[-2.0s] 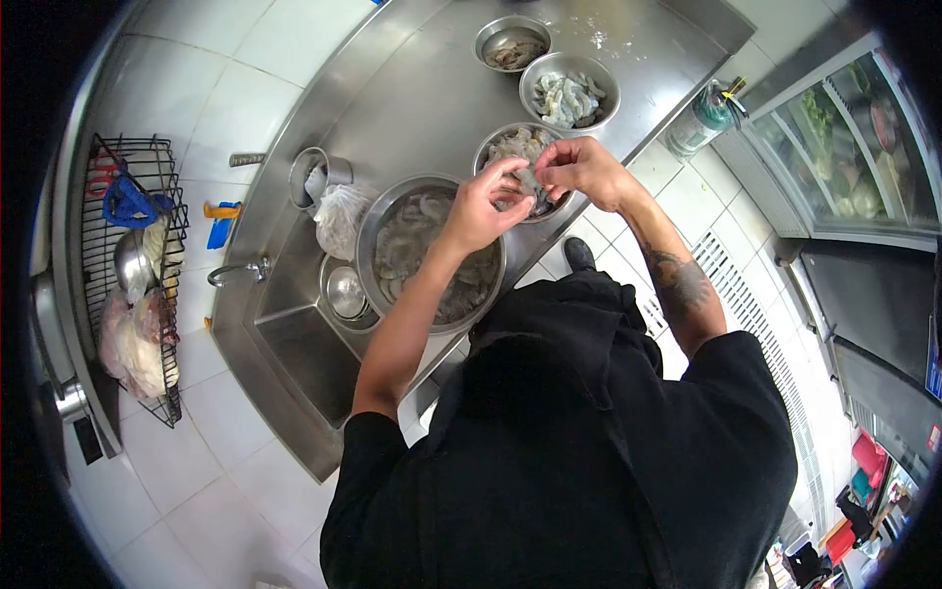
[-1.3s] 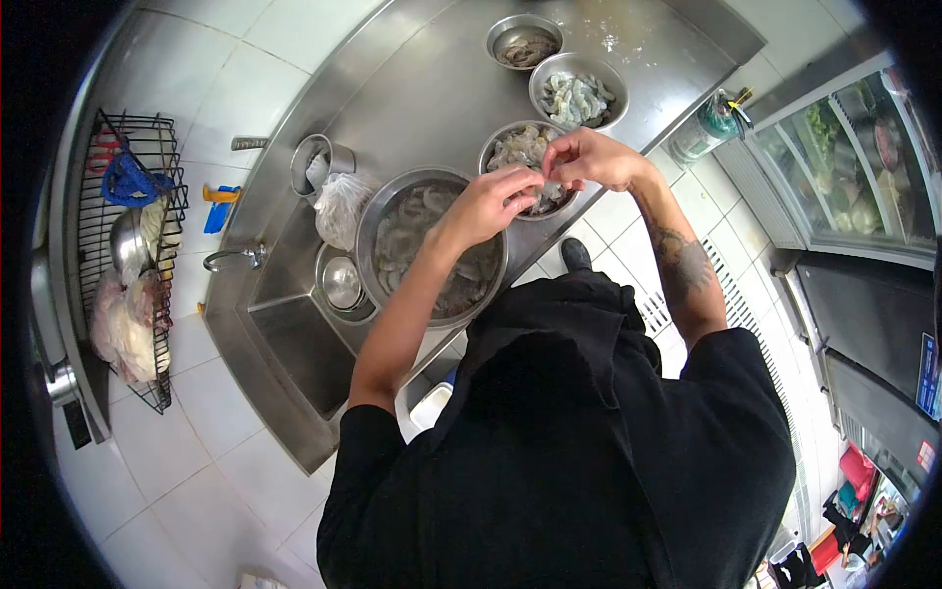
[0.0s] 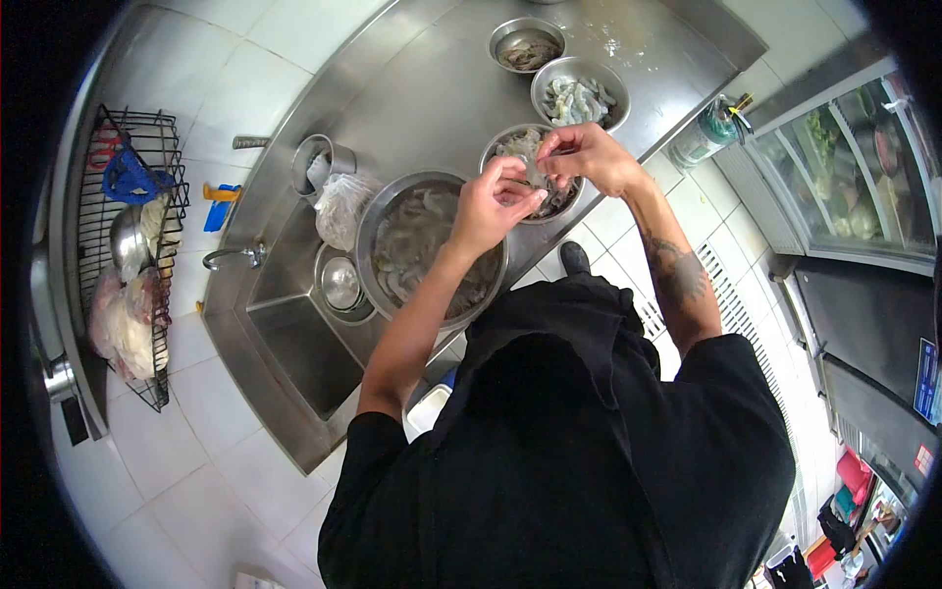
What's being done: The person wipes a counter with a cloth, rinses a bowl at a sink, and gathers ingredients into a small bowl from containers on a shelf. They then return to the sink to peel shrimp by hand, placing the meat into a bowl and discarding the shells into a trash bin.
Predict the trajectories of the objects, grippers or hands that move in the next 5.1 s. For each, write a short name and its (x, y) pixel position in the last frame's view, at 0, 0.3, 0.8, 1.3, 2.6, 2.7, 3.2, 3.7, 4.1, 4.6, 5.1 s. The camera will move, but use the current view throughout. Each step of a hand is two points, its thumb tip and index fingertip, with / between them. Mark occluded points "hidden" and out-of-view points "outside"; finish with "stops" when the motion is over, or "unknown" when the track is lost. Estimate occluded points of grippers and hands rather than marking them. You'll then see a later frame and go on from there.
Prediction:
raw shrimp: (534, 171) (531, 177) (540, 195) (597, 100) hidden hidden hidden hidden hidden hidden hidden
raw shrimp: hidden hidden hidden hidden (402, 232) (405, 228) (430, 204) (465, 191) (451, 217) (453, 218) (480, 211)
left hand: (540, 190)/(531, 176) (531, 183)/(526, 163) (491, 163)/(494, 154) (425, 182)/(420, 170) (401, 230)/(406, 221) (397, 229)/(401, 220) (428, 208)/(423, 199) (461, 187)/(461, 180) (442, 221)/(443, 218) (441, 218)/(443, 215) (478, 226)/(471, 215)
right hand: (546, 168)/(543, 165) (537, 172)/(536, 166) (552, 192)/(549, 185) (596, 104)/(599, 90) (418, 246)/(414, 225) (411, 238)/(416, 225) (432, 204)/(439, 202) (475, 192)/(471, 183) (463, 216)/(468, 211) (518, 177)/(532, 178) (480, 204)/(487, 213)

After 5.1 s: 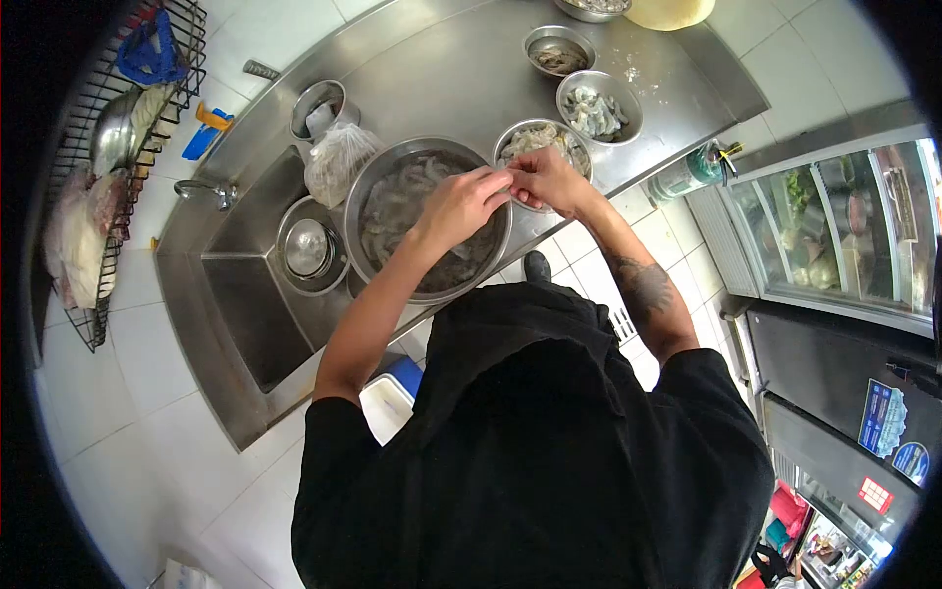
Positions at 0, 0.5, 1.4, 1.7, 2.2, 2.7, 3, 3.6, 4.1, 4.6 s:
raw shrimp: hidden hidden hidden (429, 209) (408, 189) (441, 183) (485, 169) (480, 162) (480, 167) (486, 170)
left hand: (505, 193)/(502, 180) (508, 199)/(498, 192) (439, 210)/(428, 209) (431, 216)/(424, 215) (424, 187)/(422, 179) (437, 192)/(437, 179) (477, 170)/(478, 154) (475, 163)/(476, 155) (461, 164)/(461, 161) (472, 171)/(466, 168)
right hand: (508, 174)/(512, 184) (519, 180)/(521, 190) (557, 147)/(559, 144) (474, 191)/(478, 187) (438, 194)/(436, 186) (448, 188)/(448, 180) (495, 171)/(494, 178) (506, 163)/(507, 155) (504, 169)/(513, 170) (545, 153)/(552, 153)

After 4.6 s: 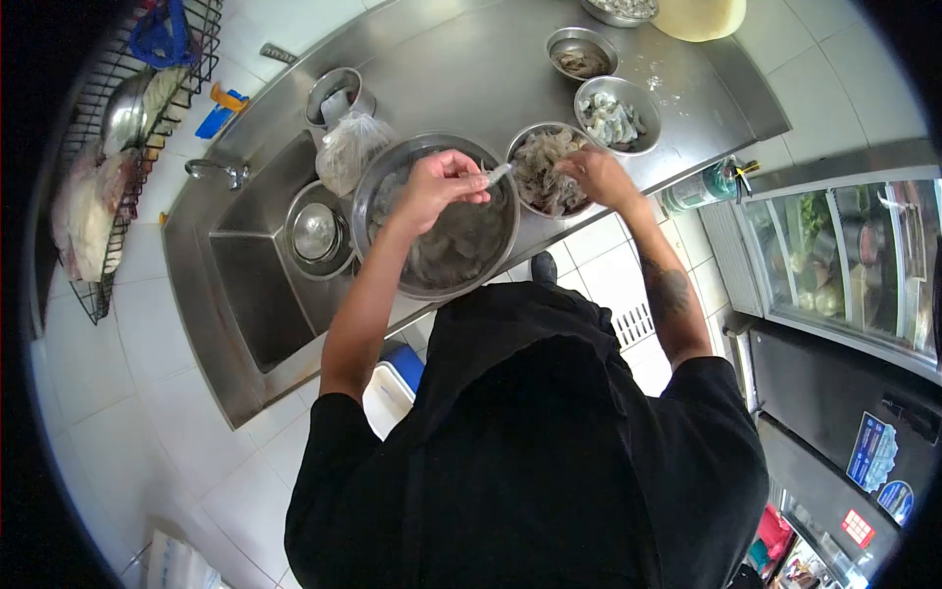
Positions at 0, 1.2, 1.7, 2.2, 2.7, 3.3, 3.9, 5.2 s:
raw shrimp: (496, 174) (534, 177) (547, 183) (634, 135) hidden hidden hidden hidden
raw shrimp: hidden hidden hidden hidden hidden hidden (414, 198) (486, 171)
left hand: (482, 175)/(476, 170) (528, 192)/(528, 185) (531, 184)/(526, 179) (521, 150)/(516, 134) (375, 252)/(372, 252) (382, 262)/(381, 255) (409, 202)/(410, 186) (479, 169)/(478, 162)
right hand: (558, 159)/(565, 160) (534, 176)/(533, 185) (561, 175)/(556, 182) (647, 126)/(645, 123) (476, 213)/(476, 209) (433, 258)/(438, 250) (415, 210)/(428, 202) (504, 178)/(513, 179)

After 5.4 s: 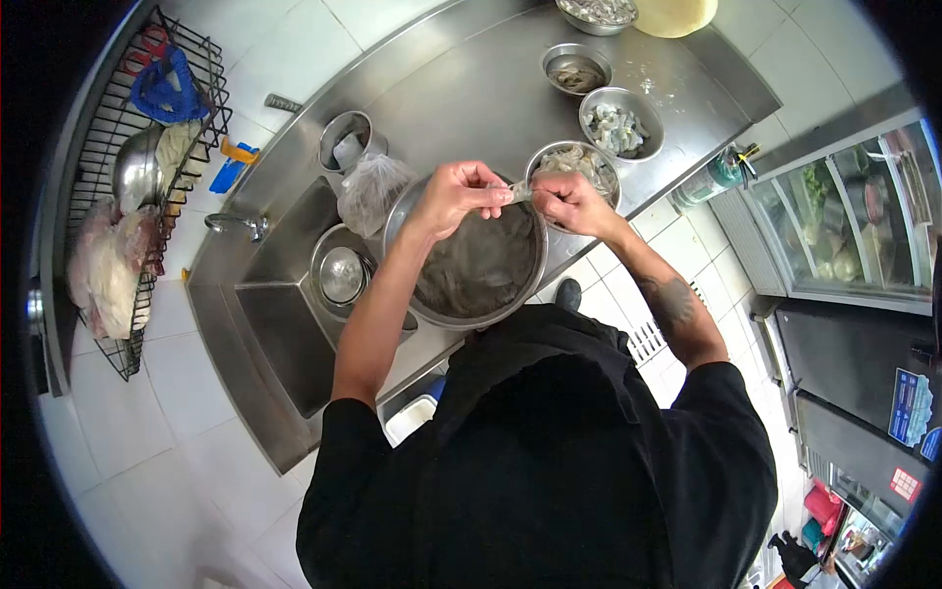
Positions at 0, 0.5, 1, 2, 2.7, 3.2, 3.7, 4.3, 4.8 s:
steel bowl of shrimp shells: (574, 180) (574, 180) (574, 180) (574, 180) (574, 180) (574, 180) (588, 205) (793, 319) (804, 490)
raw shrimp: (518, 193) (530, 191) (544, 197) (571, 206) (576, 177) (648, 144) hidden hidden hidden
left hand: (505, 190)/(502, 185) (519, 192)/(516, 188) (534, 210)/(535, 196) (550, 199)/(538, 199) (575, 175)/(572, 173) (581, 176)/(582, 162) (507, 182)/(506, 180) (786, 234)/(783, 225) (845, 443)/(845, 443)
right hand: (536, 196)/(550, 205) (550, 181)/(553, 189) (540, 190)/(539, 195) (590, 197)/(586, 202) (595, 182)/(590, 177) (647, 145)/(649, 143) (626, 220)/(623, 226) (798, 350)/(793, 347) (791, 506)/(788, 505)

